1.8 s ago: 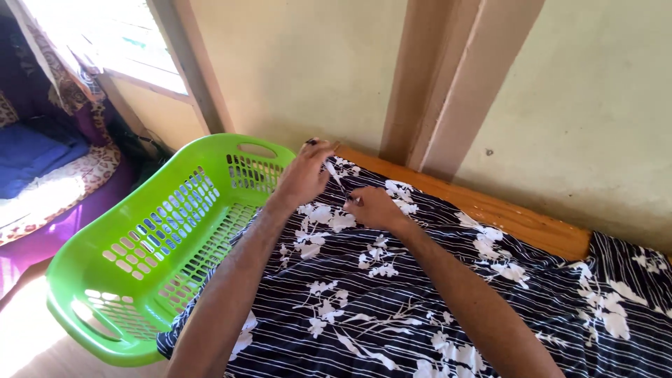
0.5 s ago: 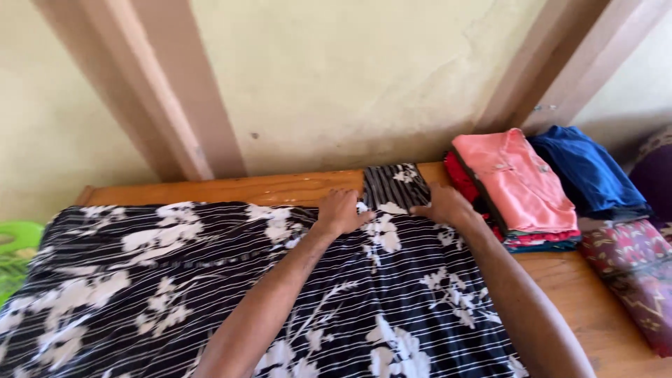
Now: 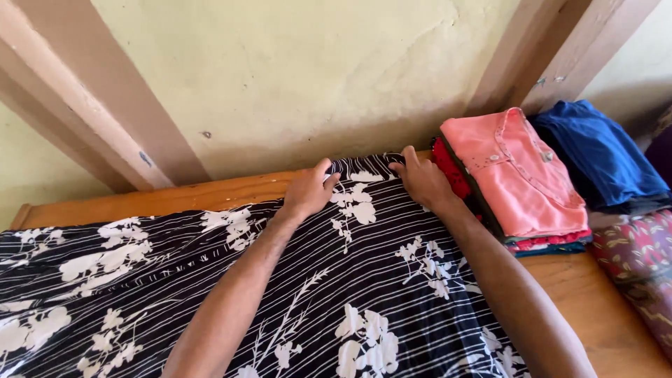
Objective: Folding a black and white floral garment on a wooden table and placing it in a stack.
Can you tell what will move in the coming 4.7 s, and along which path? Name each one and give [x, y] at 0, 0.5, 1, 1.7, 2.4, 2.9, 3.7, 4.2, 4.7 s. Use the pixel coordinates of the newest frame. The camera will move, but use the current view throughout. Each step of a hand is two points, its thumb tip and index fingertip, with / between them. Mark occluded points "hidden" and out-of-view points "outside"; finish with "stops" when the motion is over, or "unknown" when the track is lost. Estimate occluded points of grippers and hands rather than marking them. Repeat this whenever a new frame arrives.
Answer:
black and white floral striped garment: [284, 283] [283, 277] [269, 285] [261, 285] [260, 278] [254, 286] [248, 289] [243, 294] [246, 300]
left hand: [340, 176]/[329, 167] [341, 171]/[324, 163] [328, 193]/[326, 184] [328, 167]/[314, 180] [333, 146]/[327, 155] [325, 162]/[319, 165] [340, 162]/[341, 159] [351, 215]/[351, 200] [346, 176]/[348, 159]
right hand: [395, 164]/[410, 158] [380, 161]/[402, 153] [410, 193]/[395, 151] [371, 152]/[393, 158] [371, 139]/[376, 146] [385, 163]/[386, 156] [380, 175]/[391, 191] [394, 137]/[393, 145] [402, 207]/[402, 211]

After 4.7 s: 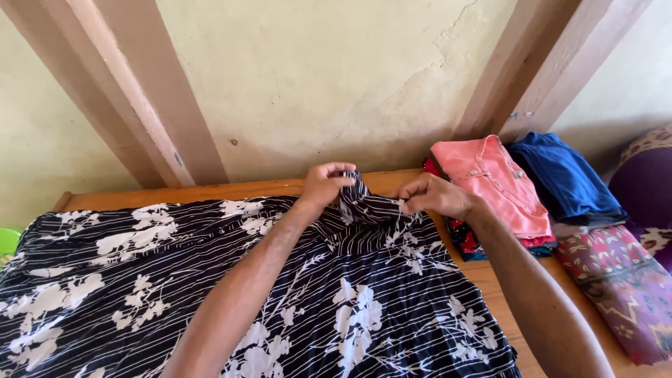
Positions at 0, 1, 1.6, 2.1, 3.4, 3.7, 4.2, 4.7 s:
black and white floral striped garment: [262, 289] [261, 312] [263, 320] [256, 334] [251, 333] [249, 329] [230, 329] [243, 314]
left hand: [355, 183]/[356, 169] [377, 268]/[374, 251] [394, 311]/[402, 298] [344, 365]/[354, 342] [317, 245]/[320, 236] [288, 286]/[288, 278] [282, 306]/[272, 292] [266, 231]/[266, 214]
right hand: [404, 210]/[403, 214] [428, 250]/[422, 240] [430, 269]/[441, 270] outside/[391, 341] [432, 274]/[441, 278] [391, 255]/[403, 253] [366, 253]/[387, 240] [299, 239]/[301, 222]

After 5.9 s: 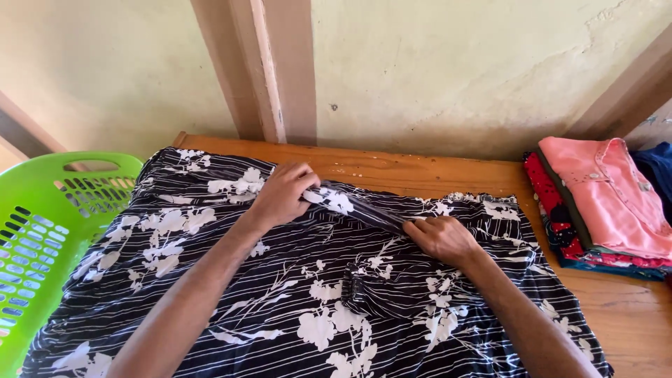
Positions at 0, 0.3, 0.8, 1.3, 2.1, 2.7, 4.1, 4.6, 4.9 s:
black and white floral striped garment: [315, 273] [315, 277] [312, 282] [310, 275] [304, 270] [309, 275] [314, 287] [319, 286] [319, 285]
left hand: [310, 195]/[315, 187] [301, 214]/[304, 198] [282, 226]/[297, 208] [276, 201]/[281, 181] [189, 172]/[189, 161] [195, 233]/[181, 222] [181, 232]/[188, 220] [164, 215]/[162, 202] [175, 240]/[161, 217]
right hand: [418, 228]/[412, 225] [418, 236]/[416, 233] [382, 249]/[377, 219] [315, 198]/[309, 182] [320, 221]/[312, 203] [318, 256]/[330, 246] [313, 243]/[315, 232] [321, 254]/[334, 248] [325, 255]/[328, 242]

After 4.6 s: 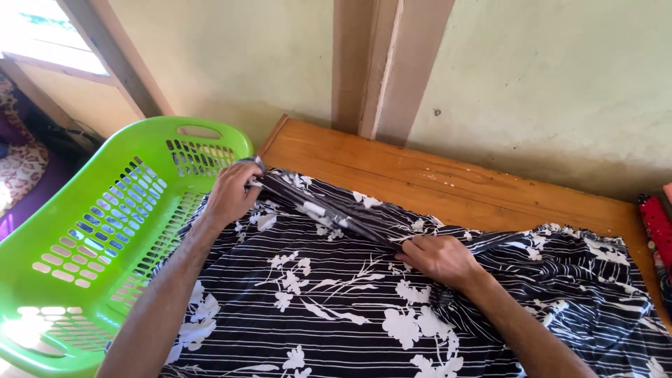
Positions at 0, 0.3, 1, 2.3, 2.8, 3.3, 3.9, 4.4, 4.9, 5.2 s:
black and white floral striped garment: [394, 289] [395, 289] [377, 294] [383, 295] [388, 292] [382, 289] [370, 274] [358, 257] [340, 253] [340, 255]
left hand: [258, 188]/[260, 176] [267, 213]/[258, 190] [446, 243]/[437, 230] [389, 247]/[388, 234] [334, 240]/[330, 235] [327, 233]/[319, 214] [272, 218]/[271, 198] [225, 179]/[226, 167] [185, 140]/[185, 121] [168, 134]/[164, 117]
right hand: [400, 258]/[415, 255] [404, 259]/[410, 247] [507, 275]/[507, 262] [402, 250]/[396, 227] [366, 264]/[368, 245] [353, 235]/[351, 223] [288, 233]/[289, 210] [290, 201]/[290, 188] [294, 185]/[295, 178] [297, 186]/[302, 180]

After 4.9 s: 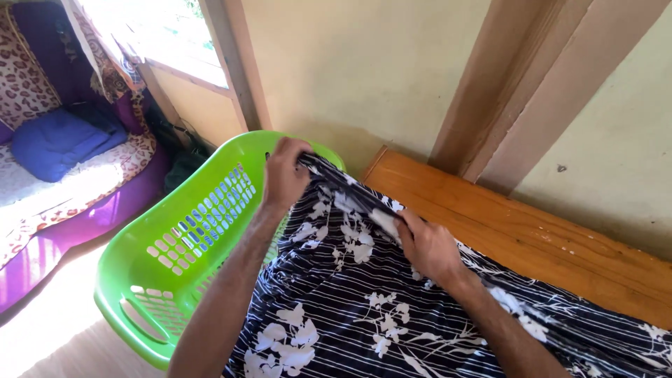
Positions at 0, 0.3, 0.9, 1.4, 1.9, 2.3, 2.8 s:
black and white floral striped garment: [441, 315] [440, 317] [432, 312] [427, 312] [422, 316] [418, 319] [428, 320]
left hand: [297, 164]/[304, 147] [284, 157]/[286, 141] [280, 214]/[272, 195] [250, 243]/[256, 228] [240, 263]/[241, 247] [251, 283]/[245, 263] [325, 232]/[325, 209]
right hand: [396, 227]/[398, 219] [397, 228]/[402, 222] [341, 234]/[340, 221] [328, 281]/[320, 267] [322, 291]/[312, 275] [308, 311]/[312, 294] [327, 255]/[335, 219]

